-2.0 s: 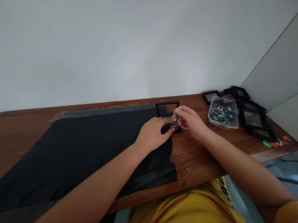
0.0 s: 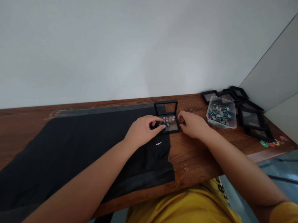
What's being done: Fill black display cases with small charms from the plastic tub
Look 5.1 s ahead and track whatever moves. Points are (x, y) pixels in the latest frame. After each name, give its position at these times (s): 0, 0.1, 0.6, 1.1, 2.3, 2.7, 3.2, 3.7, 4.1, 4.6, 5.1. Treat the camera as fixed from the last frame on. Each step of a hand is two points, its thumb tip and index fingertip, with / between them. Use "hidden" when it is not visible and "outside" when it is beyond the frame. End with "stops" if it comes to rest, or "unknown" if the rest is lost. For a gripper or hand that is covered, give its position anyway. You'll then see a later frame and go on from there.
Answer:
left hand: (163, 125)/(162, 123) (163, 125)/(163, 123) (163, 126)/(163, 124) (164, 124)/(162, 123) (169, 124)/(170, 120) (169, 123)/(170, 123) (167, 121)/(167, 122) (166, 121)/(164, 124) (167, 125)/(165, 127) (167, 125)/(166, 120) (166, 124)/(168, 122)
right hand: (182, 125)/(179, 121) (182, 125)/(179, 121) (182, 124)/(179, 120) (183, 122)/(179, 118) (167, 127)/(172, 117) (167, 124)/(169, 115) (167, 124)/(170, 114) (166, 124)/(168, 114) (165, 124)/(167, 113) (169, 123)/(170, 114) (168, 119)/(171, 114)

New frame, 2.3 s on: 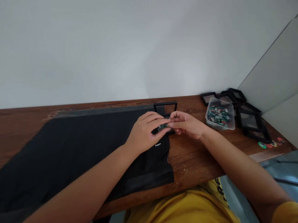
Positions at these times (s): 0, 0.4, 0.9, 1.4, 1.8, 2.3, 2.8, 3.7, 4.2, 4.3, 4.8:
small shiny charm: hidden hidden hidden hidden hidden hidden hidden hidden (184, 123) (182, 121) (173, 121)
left hand: (169, 126)/(170, 122) (168, 124)/(169, 124) (167, 123)/(167, 124) (166, 122)/(164, 126) (166, 126)/(164, 128) (167, 127)/(166, 121) (166, 126)/(167, 123) (171, 126)/(169, 122) (169, 124)/(166, 119) (165, 120)/(162, 117) (156, 114)/(153, 109)
right hand: (166, 129)/(171, 119) (167, 126)/(168, 116) (166, 125)/(169, 116) (166, 125)/(168, 115) (165, 125)/(167, 114) (169, 124)/(170, 116) (168, 121)/(170, 115) (184, 122)/(182, 123) (187, 124)/(181, 123) (184, 122)/(178, 121) (177, 121)/(173, 123)

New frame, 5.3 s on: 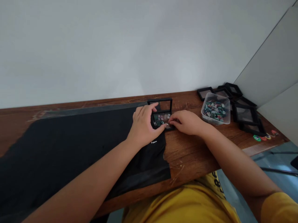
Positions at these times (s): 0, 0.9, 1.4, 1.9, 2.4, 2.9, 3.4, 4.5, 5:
left hand: (163, 123)/(160, 105) (159, 118)/(160, 109) (155, 115)/(157, 110) (154, 115)/(156, 111) (155, 116)/(156, 112) (152, 113)/(154, 114) (148, 112)/(143, 100) (149, 109)/(145, 96) (150, 109)/(151, 105)
right hand: (172, 122)/(169, 124) (172, 123)/(167, 125) (170, 122)/(165, 120) (164, 118)/(167, 115) (168, 120)/(167, 119) (168, 119)/(165, 119) (171, 125)/(166, 120) (169, 125)/(166, 121) (171, 106)/(175, 105)

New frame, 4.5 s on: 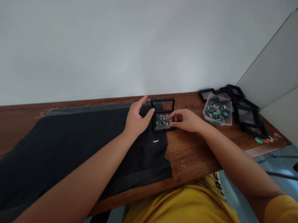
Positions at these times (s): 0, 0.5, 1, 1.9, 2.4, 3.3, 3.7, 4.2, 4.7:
black hinged display case: (163, 115) (164, 116) (166, 122) (162, 121) (162, 121) (162, 113) (167, 117) stops
left hand: (152, 109)/(149, 96) (153, 109)/(153, 105) (156, 116)/(158, 114) (161, 128)/(159, 110) (161, 131)/(159, 110) (163, 125)/(153, 98) (167, 129)/(161, 103) (166, 128)/(160, 102) (165, 127)/(161, 102)
right hand: (170, 125)/(168, 121) (173, 106)/(177, 105) (170, 110)/(173, 115) (168, 129)/(173, 128) (168, 129)/(174, 128) (171, 106)/(176, 103) (168, 111)/(170, 110) stops

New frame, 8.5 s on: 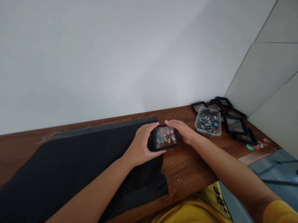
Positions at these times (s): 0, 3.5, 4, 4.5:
black hinged display case: (235, 125) (235, 125) (234, 124) (208, 125)
right hand: (163, 120)/(167, 126) (238, 130)/(234, 105) (238, 132)/(230, 114) (218, 137)/(203, 114)

